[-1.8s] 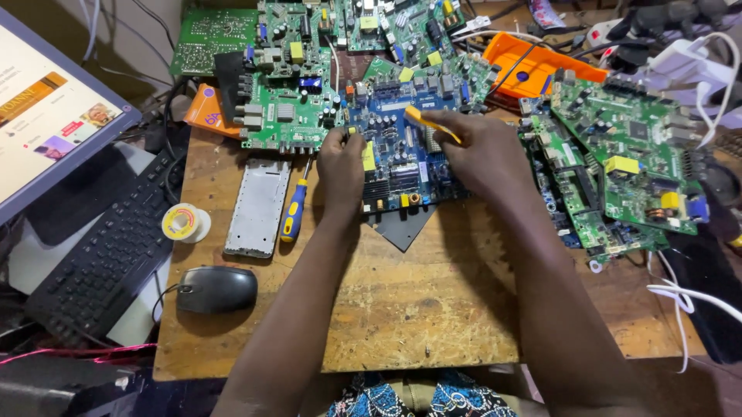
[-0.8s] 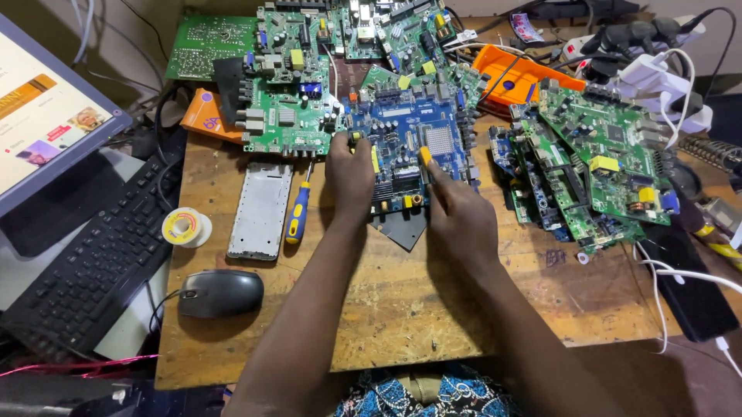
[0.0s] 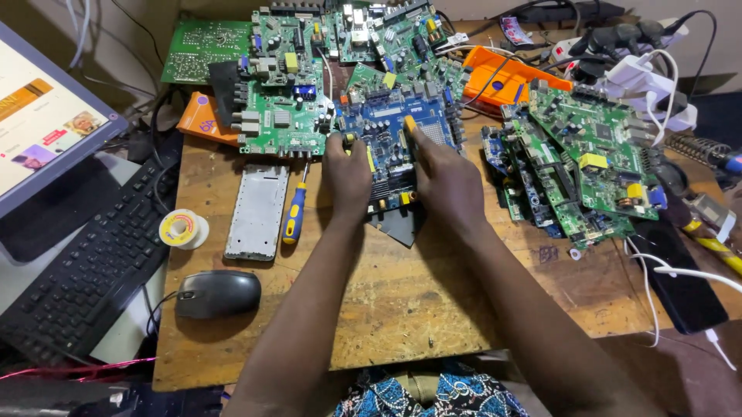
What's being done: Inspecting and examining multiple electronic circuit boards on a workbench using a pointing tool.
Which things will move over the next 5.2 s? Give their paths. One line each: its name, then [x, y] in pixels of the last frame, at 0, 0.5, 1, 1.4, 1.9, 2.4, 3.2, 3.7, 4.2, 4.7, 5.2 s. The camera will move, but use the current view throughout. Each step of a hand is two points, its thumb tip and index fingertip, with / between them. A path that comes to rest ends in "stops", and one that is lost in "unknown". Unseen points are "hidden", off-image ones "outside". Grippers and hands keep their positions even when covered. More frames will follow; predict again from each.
blue circuit board: [398, 144] [397, 144] [399, 144] [402, 147] [403, 146] [404, 147] [404, 146] [394, 144] [398, 145] [384, 134] [382, 134]
yellow toothbrush: [413, 129] [410, 125] [412, 126] [418, 150] [419, 155] [418, 154] [455, 157] [426, 105] [446, 94] [417, 131] [407, 135]
left hand: [359, 149]/[359, 144] [360, 148]/[355, 142] [362, 148]/[353, 140] [361, 149]/[356, 143] [361, 150]/[357, 145] [362, 149]/[361, 146] [362, 148]/[352, 140] [359, 147]/[359, 146] [359, 147]/[355, 143] [346, 144]/[342, 140] [365, 139]/[331, 135]
right hand: [417, 160]/[412, 130] [414, 151]/[410, 125] [415, 155]/[411, 129] [420, 182]/[417, 153] [414, 191]/[411, 165] [419, 188]/[415, 160] [459, 184]/[452, 153] [421, 148]/[414, 122] [451, 131]/[428, 109] [427, 156]/[413, 133] [412, 158]/[412, 145]

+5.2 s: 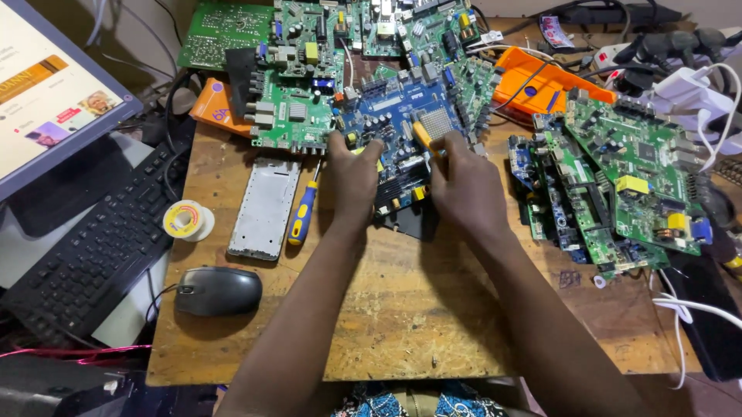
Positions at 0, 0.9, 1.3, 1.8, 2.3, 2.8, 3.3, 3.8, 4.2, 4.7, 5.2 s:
blue circuit board: [400, 137] [401, 139] [402, 140] [404, 142] [404, 143] [408, 138] [394, 131] [380, 128] stops
yellow toothbrush: [427, 140] [429, 140] [434, 145] [436, 142] [441, 158] [454, 132] [460, 131] [454, 142] [454, 143] [459, 150] [458, 163]
left hand: [382, 140]/[346, 133] [385, 146]/[354, 137] [383, 148]/[352, 137] [382, 146]/[353, 139] [385, 147]/[356, 140] [388, 146]/[349, 136] [370, 138]/[350, 137] [360, 136]/[322, 125] [360, 134]/[316, 124] [361, 135]/[316, 125] [362, 139]/[326, 125]
right hand: [430, 166]/[431, 151] [432, 162]/[433, 150] [437, 166]/[435, 155] [437, 165]/[436, 153] [449, 179]/[447, 167] [460, 155]/[458, 143] [468, 154]/[466, 142] [457, 164]/[456, 153] [460, 166]/[457, 155] [469, 170]/[465, 159] [473, 180]/[464, 170]

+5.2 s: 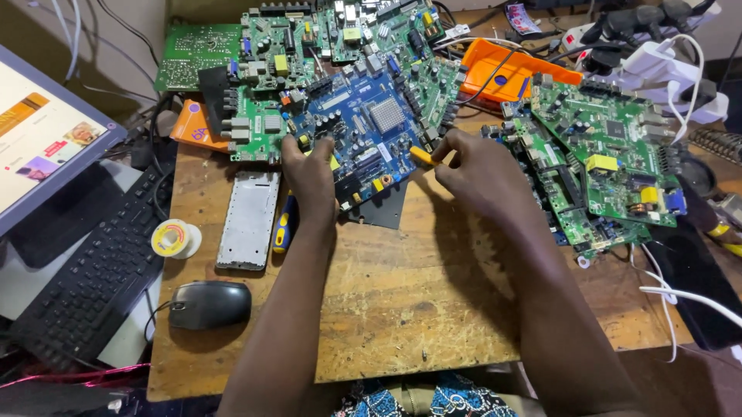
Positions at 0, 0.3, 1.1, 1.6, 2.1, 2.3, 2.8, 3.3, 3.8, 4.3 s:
yellow toothbrush: [427, 159] [420, 152] [416, 158] [421, 155] [416, 172] [418, 164] [418, 167] [415, 172] stops
right hand: [442, 174]/[434, 165] [430, 170]/[428, 160] [435, 174]/[426, 161] [438, 170]/[430, 162] [431, 182]/[424, 174] [434, 176]/[428, 167] [431, 179]/[428, 169] [428, 184]/[422, 173] [424, 185]/[419, 174] [421, 183]/[417, 171]

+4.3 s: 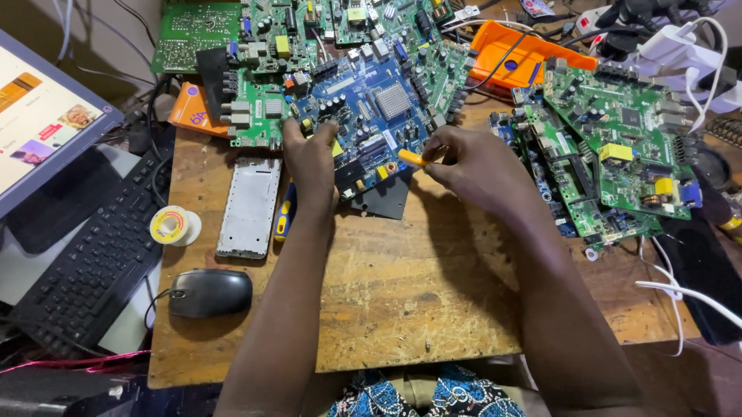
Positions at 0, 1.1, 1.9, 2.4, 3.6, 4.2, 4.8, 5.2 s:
right hand: [428, 170]/[424, 157] [434, 176]/[422, 157] [439, 170]/[432, 158] [443, 166]/[436, 155] [432, 170]/[429, 157] [429, 173]/[425, 163] [422, 185]/[416, 163] [434, 173]/[425, 156]

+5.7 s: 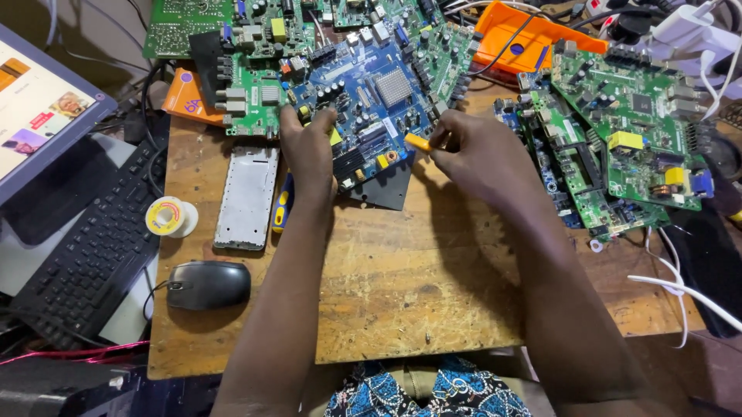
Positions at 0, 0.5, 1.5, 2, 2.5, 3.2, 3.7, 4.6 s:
blue circuit board: [359, 103] [359, 104] [361, 102] [371, 105] [391, 124] [399, 126] [416, 121] [409, 122]
yellow toothbrush: [423, 145] [424, 146] [393, 149] [404, 148] [455, 93] [440, 93] [403, 108] [506, 56]
left hand: [337, 108]/[291, 102] [335, 111]/[289, 103] [334, 112]/[287, 101] [342, 111]/[294, 91] [348, 121]/[339, 99] [352, 118]/[347, 96] [352, 101]/[364, 87] [339, 114]/[339, 77]
right hand: [437, 160]/[434, 147] [437, 158]/[431, 148] [405, 159]/[395, 147] [422, 156]/[411, 147] [469, 120]/[451, 85] [445, 113]/[436, 94] [408, 131]/[407, 109] [494, 79]/[494, 45]

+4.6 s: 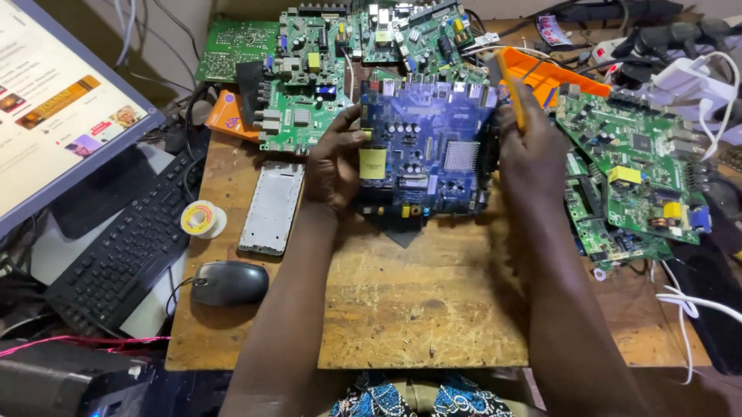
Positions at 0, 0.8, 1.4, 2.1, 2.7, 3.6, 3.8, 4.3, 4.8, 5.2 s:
blue circuit board: [424, 147] [655, 164] [647, 164] stops
yellow toothbrush: [512, 95] outside [669, 156] [518, 111] [477, 124] [401, 120] [398, 131] [402, 129] [405, 130] [415, 118]
green circuit board with yellow transformer: [435, 73] [435, 73] [435, 73] [428, 118] [404, 81] [379, 126] [379, 127] [383, 139] [399, 167] [406, 173]
left hand: [362, 137]/[364, 105] [366, 142]/[376, 120] [373, 156]/[355, 122] [366, 156]/[363, 137] [357, 151]/[351, 99] [368, 147]/[351, 146] [366, 148]/[345, 150] [370, 148]/[357, 149] [382, 156]/[379, 153] [375, 160]/[373, 157]
right hand: [501, 114]/[502, 85] outside [503, 206]/[505, 186] [461, 113]/[489, 103] [452, 115]/[455, 113] [414, 142]/[408, 127] [416, 147]/[406, 135] [418, 144]/[413, 132] [423, 145]/[413, 134] [432, 135]/[423, 124]

